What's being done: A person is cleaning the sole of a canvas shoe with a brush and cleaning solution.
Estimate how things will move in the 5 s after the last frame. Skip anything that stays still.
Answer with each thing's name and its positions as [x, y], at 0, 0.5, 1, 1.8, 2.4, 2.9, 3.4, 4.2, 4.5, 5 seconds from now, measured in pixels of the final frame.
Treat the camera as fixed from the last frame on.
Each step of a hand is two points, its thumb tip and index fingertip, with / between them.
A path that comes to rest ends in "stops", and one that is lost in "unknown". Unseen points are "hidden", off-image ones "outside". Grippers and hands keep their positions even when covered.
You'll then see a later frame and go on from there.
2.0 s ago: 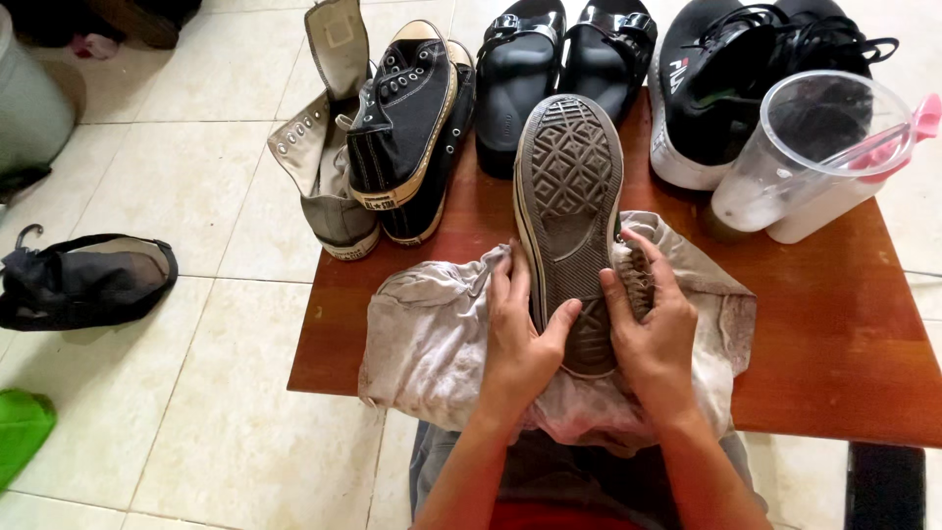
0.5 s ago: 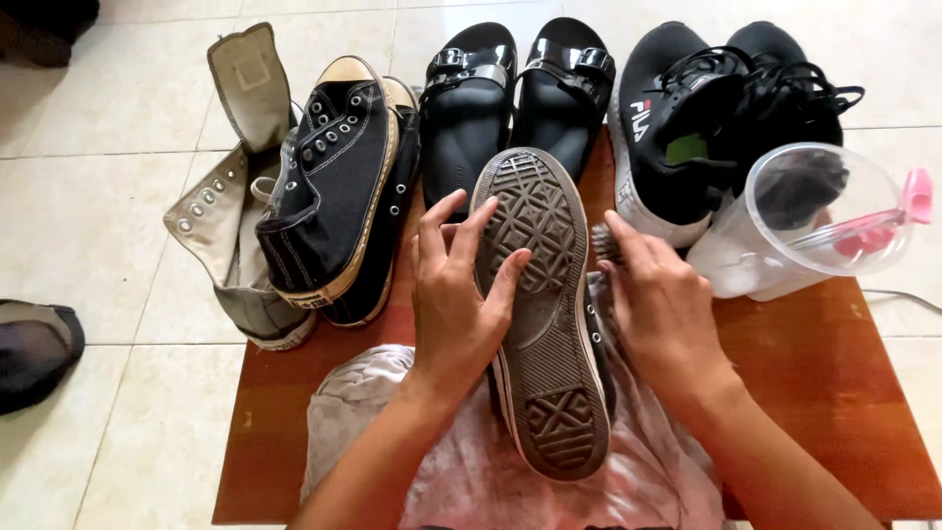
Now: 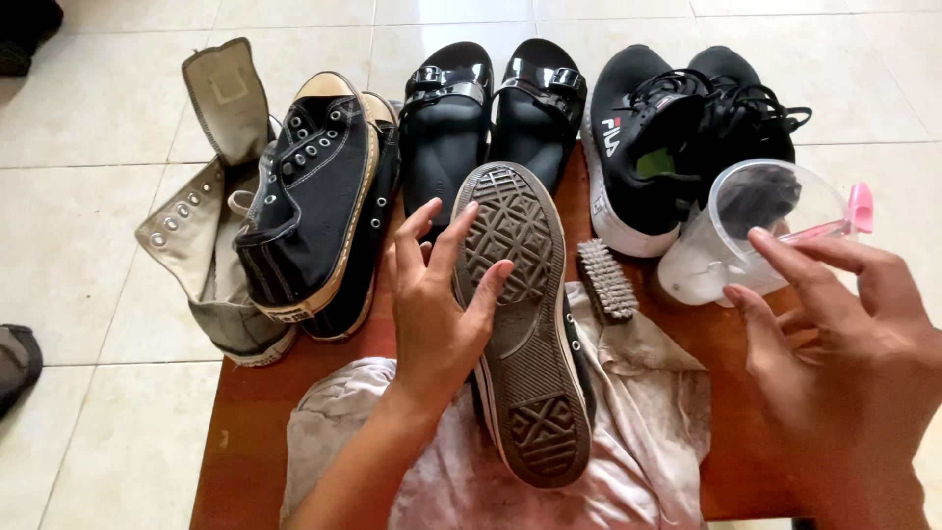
small scrub brush: [606, 280] [606, 272] [728, 363] [769, 356] hidden hidden hidden hidden hidden hidden
clear plastic cup: [748, 236] [748, 236] [748, 236] [748, 236] [657, 266] [491, 194] [482, 190] [500, 201] stops
clear toothbrush: [780, 243] [780, 243] [780, 243] [780, 243] [650, 230] [525, 217] [515, 186] [509, 182] [503, 214] [506, 188]
left hand: [502, 263]/[475, 208] [515, 267]/[476, 208] [609, 376]/[620, 367] [682, 367]/[706, 326] [628, 396]/[562, 188] [477, 251]/[378, 156] [460, 227]/[381, 159] [472, 238]/[401, 169] stops
right hand: [741, 283]/[767, 228] [597, 314]/[605, 283] [727, 398]/[738, 374] [767, 306]/[794, 271] unknown

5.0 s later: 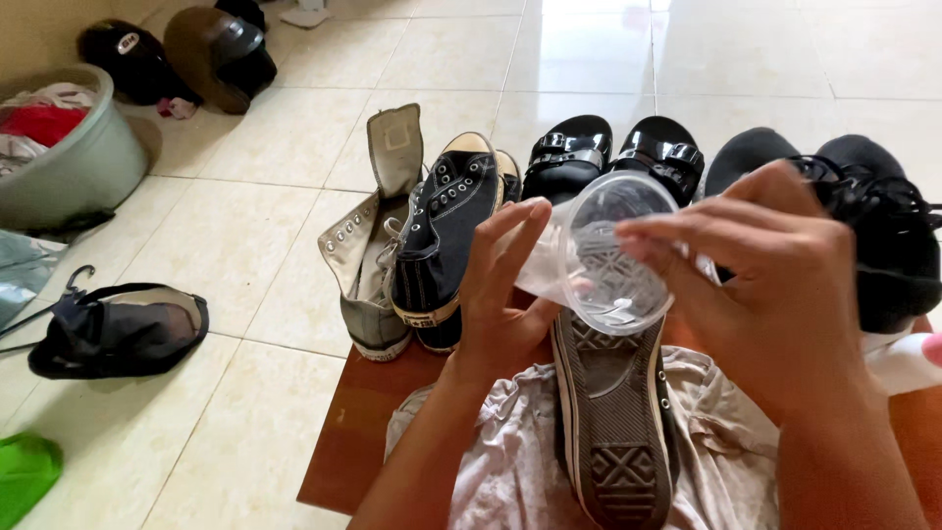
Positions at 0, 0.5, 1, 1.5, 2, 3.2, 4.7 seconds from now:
clear plastic cup: [608, 253] [610, 251] [600, 262] [599, 265] [562, 228] [516, 267] [501, 277]
clear toothbrush: [621, 240] [624, 232] [612, 266] [620, 233] [616, 246] [649, 211] [673, 317]
left hand: [581, 277]/[541, 212] [579, 279]/[547, 214] [587, 284]/[545, 215] [588, 283]/[549, 219] [557, 286]/[493, 173] [530, 330]/[520, 216] [617, 380]/[557, 280]
right hand: [619, 256]/[621, 235] [622, 241]/[625, 224] [608, 272]/[610, 253] [612, 260]/[617, 243] [604, 241]/[611, 236] [712, 165]/[702, 183] [714, 328]/[698, 310]

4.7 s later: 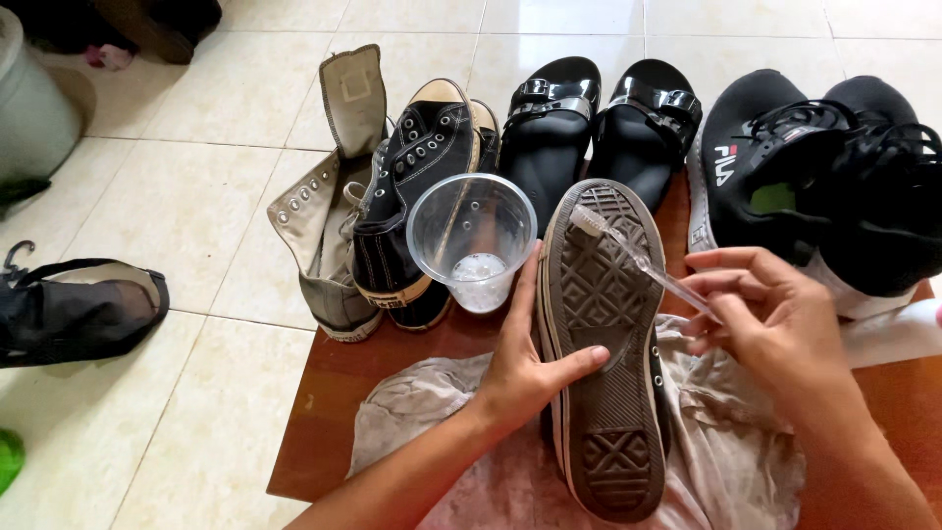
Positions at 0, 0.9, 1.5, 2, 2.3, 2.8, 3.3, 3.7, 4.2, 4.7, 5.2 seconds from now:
black canvas shoe with brown patterned sole: [603, 346] [634, 349] [636, 345] [628, 352] [625, 355] [616, 356] stops
clear toothbrush: [662, 277] [711, 248] [697, 272] [706, 252] [693, 243] [671, 255] [660, 271] [673, 261] [656, 280] [701, 246] [681, 256]
left hand: [604, 351]/[538, 243] [607, 361]/[577, 228] [713, 400]/[589, 241] [668, 378]/[634, 281] [668, 385]/[634, 336] [663, 390]/[622, 343] stops
right hand: [707, 290]/[690, 270] [710, 279]/[705, 232] [703, 285]/[697, 246] [716, 275]/[708, 233] [710, 271]/[694, 227] [694, 275]/[677, 232] [695, 289]/[675, 247] [705, 273]/[690, 233] [683, 291]/[664, 249] [706, 265]/[698, 225] [701, 271]/[687, 231]

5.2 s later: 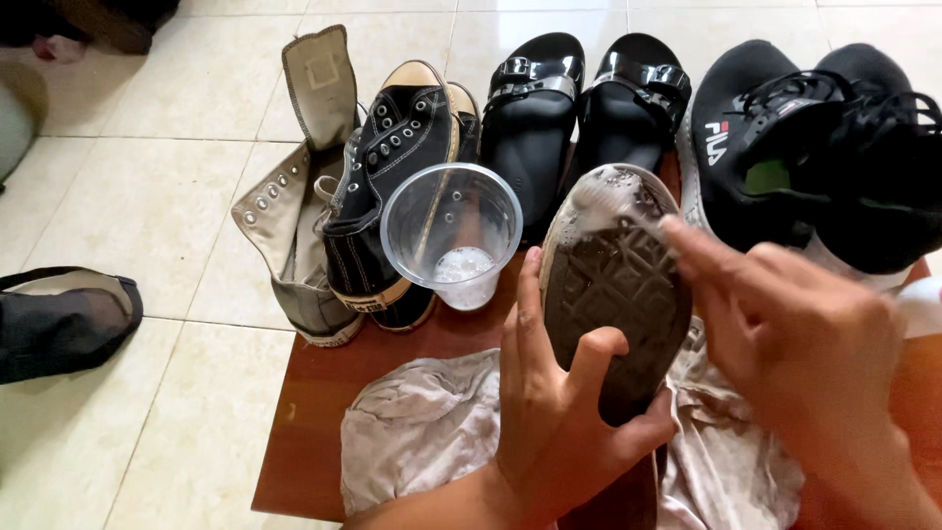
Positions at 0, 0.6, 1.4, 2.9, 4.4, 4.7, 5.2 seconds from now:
black canvas shoe with brown patterned sole: [611, 356] [610, 356] [621, 363] [598, 364] [597, 368] stops
clear toothbrush: [673, 243] [669, 241] [736, 252] [717, 345] [714, 319] [708, 337] [710, 352]
left hand: [661, 390]/[615, 344] [661, 391]/[618, 348] [661, 395]/[621, 352] [641, 382]/[597, 338] [642, 386]/[595, 345] stops
right hand: [695, 258]/[679, 217] [691, 262]/[676, 219] [748, 265]/[740, 223] [728, 371]/[728, 325] [719, 348]/[720, 300] [719, 373]/[719, 323] [721, 381]/[723, 335]

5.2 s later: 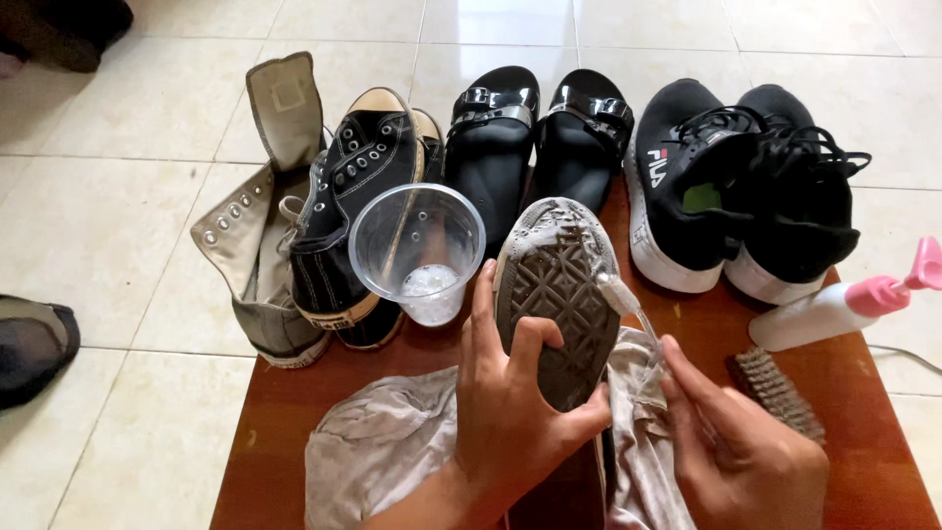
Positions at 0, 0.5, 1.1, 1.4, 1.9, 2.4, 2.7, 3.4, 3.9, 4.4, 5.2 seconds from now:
clear toothbrush: [659, 349] [663, 359] [665, 340] [653, 306] [658, 297] [649, 297] [668, 334] [636, 262] [630, 254] [589, 281] [572, 309]
right hand: [670, 376]/[669, 333] [672, 381]/[672, 340] [668, 363]/[669, 322] [657, 338]/[656, 295] [658, 330]/[659, 287] [653, 332]/[653, 293] [670, 353]/[673, 315] [638, 285]/[636, 248] [635, 274]/[630, 240] [602, 307]/[582, 266] [602, 320]/[578, 283]

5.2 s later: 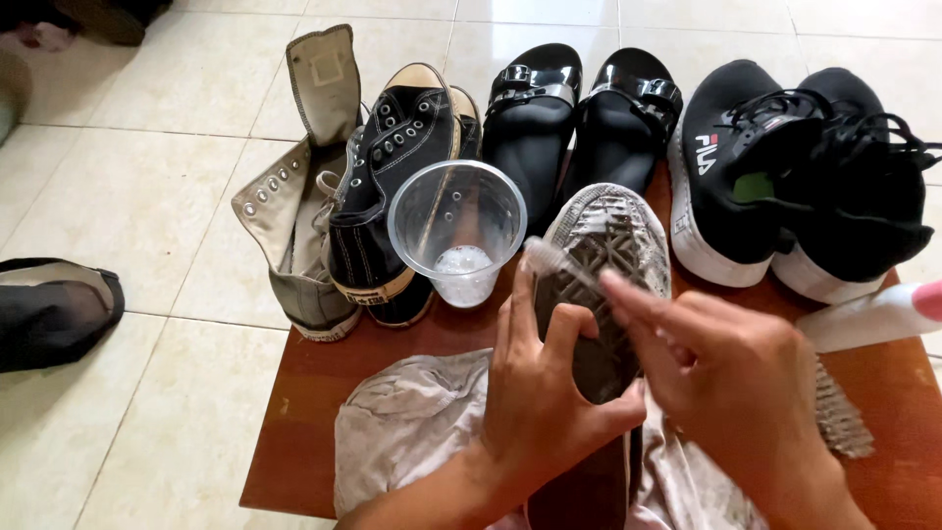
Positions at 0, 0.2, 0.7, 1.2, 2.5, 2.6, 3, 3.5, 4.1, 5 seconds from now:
clear toothbrush: [606, 293] [636, 266] [647, 263] [666, 260] [656, 262] [653, 261] [653, 252] [657, 240] [636, 242] [607, 292]
left hand: [631, 384]/[587, 334] [629, 380]/[585, 335] [638, 382]/[582, 332] [635, 373]/[579, 286] [619, 411]/[529, 262] [631, 424]/[549, 272] [659, 474]/[625, 311] [651, 443]/[633, 341] stops
right hand: [637, 305]/[615, 266] [645, 292]/[629, 256] [656, 285]/[643, 249] [664, 274]/[644, 244] [664, 283]/[647, 244] [660, 281]/[643, 242] [665, 263]/[650, 229] [670, 261]/[648, 239] [655, 261]/[630, 241] [633, 297]/[604, 270]

